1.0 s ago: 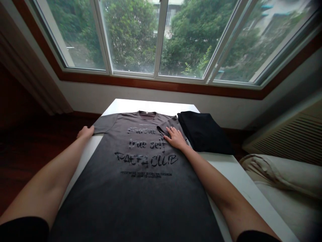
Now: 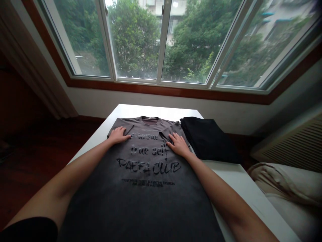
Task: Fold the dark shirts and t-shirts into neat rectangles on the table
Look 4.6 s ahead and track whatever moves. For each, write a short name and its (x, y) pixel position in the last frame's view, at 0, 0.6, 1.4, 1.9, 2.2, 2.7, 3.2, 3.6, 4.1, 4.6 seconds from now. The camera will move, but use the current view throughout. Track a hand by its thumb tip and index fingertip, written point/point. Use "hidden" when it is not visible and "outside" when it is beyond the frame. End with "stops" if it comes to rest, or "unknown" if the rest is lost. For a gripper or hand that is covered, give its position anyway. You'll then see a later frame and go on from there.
right hand: (167, 143)/(169, 135) (167, 143)/(169, 135) (173, 144)/(174, 137) (178, 150)/(179, 148) (180, 149)/(180, 150) (182, 139)/(182, 140) (173, 130)/(173, 125) (176, 126)/(176, 124) (178, 126)/(175, 123) (172, 118)/(172, 120)

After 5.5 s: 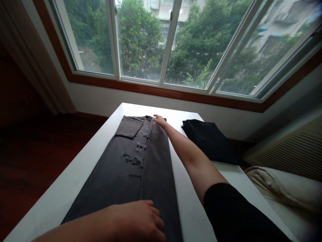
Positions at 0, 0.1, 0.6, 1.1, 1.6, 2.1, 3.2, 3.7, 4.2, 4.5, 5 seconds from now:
dark gray printed t-shirt: (138, 168) (138, 168) (137, 170) (137, 170) (137, 170) (137, 170) (145, 171) stops
left hand: outside outside outside/(187, 239) outside (133, 167)/(135, 165) (113, 137)/(113, 136) (140, 117)/(140, 116) (153, 127)/(153, 126) (152, 129)/(153, 126) (153, 128)/(153, 124) (154, 134)/(154, 131)

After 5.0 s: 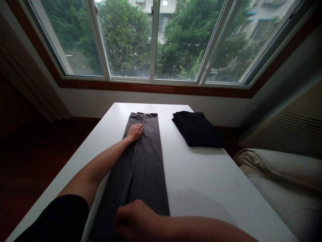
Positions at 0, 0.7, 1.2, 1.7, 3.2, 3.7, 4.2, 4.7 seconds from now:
dark gray printed t-shirt: (138, 161) (138, 161) (138, 161) (138, 161) (139, 211) (140, 193) (141, 162) (142, 161)
left hand: (143, 128)/(143, 125) (140, 152)/(142, 143) (126, 197)/(140, 184) (87, 217)/(112, 208) outside (111, 163)/(128, 154) (118, 128)/(128, 125) (126, 132)/(128, 134)
right hand: (117, 236)/(117, 231) (118, 239)/(123, 229) (160, 204)/(161, 208) (168, 227)/(151, 209) outside/(189, 232) (164, 160)/(155, 166) unknown

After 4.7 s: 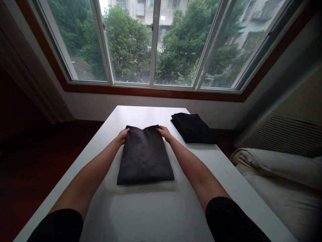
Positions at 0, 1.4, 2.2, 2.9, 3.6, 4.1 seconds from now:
left hand: (131, 130)/(133, 131) (143, 136)/(142, 130) (161, 159)/(163, 149) (149, 152)/(152, 146) (126, 177)/(131, 164) (123, 176)/(129, 180)
right hand: (157, 130)/(156, 130) (157, 137)/(158, 133) (171, 172)/(161, 173) (181, 162)/(178, 164) (141, 173)/(137, 159) (146, 172)/(143, 159)

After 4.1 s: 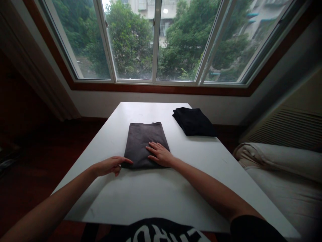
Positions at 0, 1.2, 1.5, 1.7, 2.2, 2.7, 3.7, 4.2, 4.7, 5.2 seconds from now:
left hand: (127, 159)/(133, 164) (141, 167)/(143, 153) (147, 146)/(146, 135) (140, 145)/(139, 137) (144, 134)/(143, 128) (144, 133)/(144, 127) (131, 167)/(132, 157) (130, 163)/(123, 152) (129, 166)/(128, 159) (129, 159)/(129, 149)
right hand: (148, 158)/(145, 148) (160, 165)/(157, 153) (152, 150)/(150, 140) (156, 150)/(155, 141) (149, 137)/(150, 130) (150, 132)/(150, 127) (166, 163)/(164, 157) (165, 159)/(164, 160) stops

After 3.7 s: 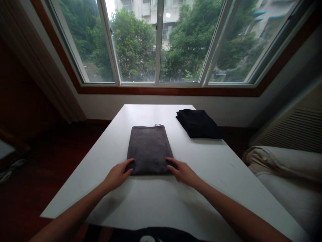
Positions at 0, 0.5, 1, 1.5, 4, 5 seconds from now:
dark gray printed t-shirt: (149, 150) (148, 150) (146, 150) (147, 147) (203, 121) (200, 120)
left hand: (131, 169)/(133, 159) (130, 165)/(124, 154) (129, 168)/(129, 161) (129, 160)/(129, 151) (192, 136)/(194, 133) (154, 139)/(153, 133)
right hand: (167, 166)/(165, 159) (165, 161)/(165, 162) (165, 159)/(165, 160) (166, 159)/(165, 160) (227, 133)/(225, 134) (161, 141)/(161, 134)

